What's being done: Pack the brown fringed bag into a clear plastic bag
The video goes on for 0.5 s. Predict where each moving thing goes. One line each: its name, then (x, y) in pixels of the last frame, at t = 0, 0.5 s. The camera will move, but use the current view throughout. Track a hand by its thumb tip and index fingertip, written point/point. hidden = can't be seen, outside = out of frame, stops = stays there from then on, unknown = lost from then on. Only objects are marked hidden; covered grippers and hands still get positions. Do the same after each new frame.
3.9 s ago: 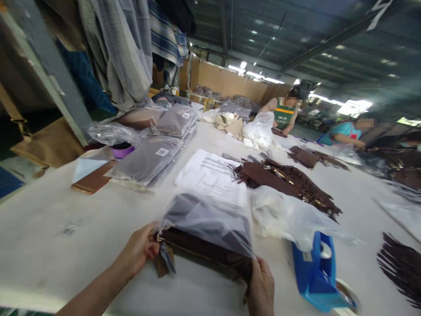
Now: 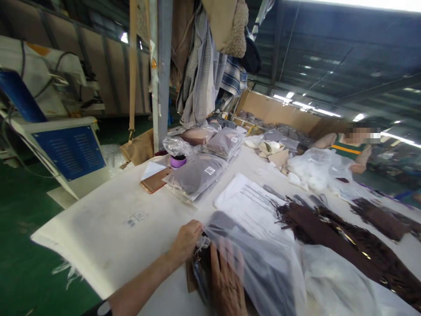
brown fringed bag: (245, 268) (246, 248)
clear plastic bag: (250, 262) (242, 251)
left hand: (201, 227)/(203, 236) (183, 269)/(196, 263)
right hand: (218, 267)/(214, 243) (221, 244)/(218, 229)

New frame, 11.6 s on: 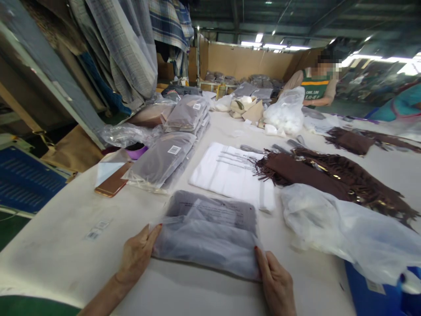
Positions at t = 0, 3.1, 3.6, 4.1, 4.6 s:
clear plastic bag: (207, 237) (204, 229) stops
strip of clear tape: hidden hidden outside outside (260, 256)
right hand: (258, 253)/(257, 268) outside outside outside (270, 264)/(262, 264)

